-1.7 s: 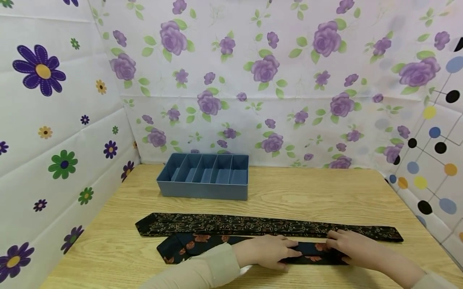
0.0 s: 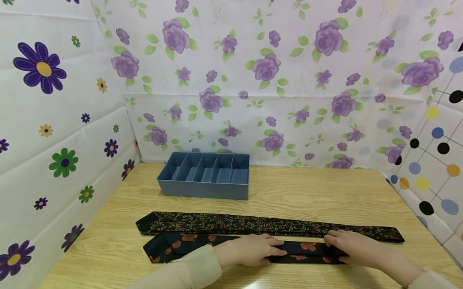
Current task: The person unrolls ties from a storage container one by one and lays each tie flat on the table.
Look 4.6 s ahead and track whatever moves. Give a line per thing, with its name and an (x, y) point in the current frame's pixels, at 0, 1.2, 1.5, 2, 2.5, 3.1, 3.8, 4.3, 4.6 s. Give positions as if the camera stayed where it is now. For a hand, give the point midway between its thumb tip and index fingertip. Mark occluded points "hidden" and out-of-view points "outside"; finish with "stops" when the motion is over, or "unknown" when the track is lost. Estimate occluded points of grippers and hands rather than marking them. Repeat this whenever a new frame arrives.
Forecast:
right hand: (328, 254) (329, 254) (329, 254) (329, 253) (333, 253) (337, 254) (342, 253) (344, 254) (346, 256)

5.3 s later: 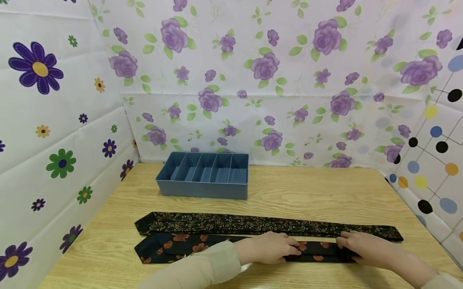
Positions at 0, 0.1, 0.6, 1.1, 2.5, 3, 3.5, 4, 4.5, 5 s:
left hand: (288, 258) (287, 257) (283, 258) (281, 258) (302, 259) (298, 258) stops
right hand: (342, 255) (340, 255) (342, 254) (341, 253) (343, 254) (341, 254) (341, 256) (346, 256) (354, 256) (357, 256)

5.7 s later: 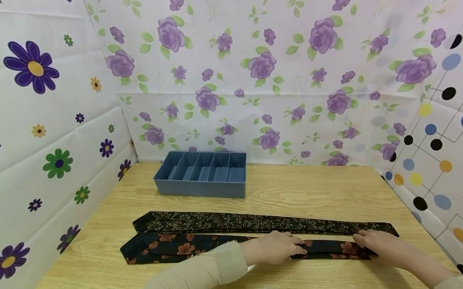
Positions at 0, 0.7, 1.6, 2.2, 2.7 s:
navy tie with orange flowers: (250, 247) (252, 247) (257, 247) stops
right hand: (357, 250) (364, 252) (372, 259) (377, 246) unknown

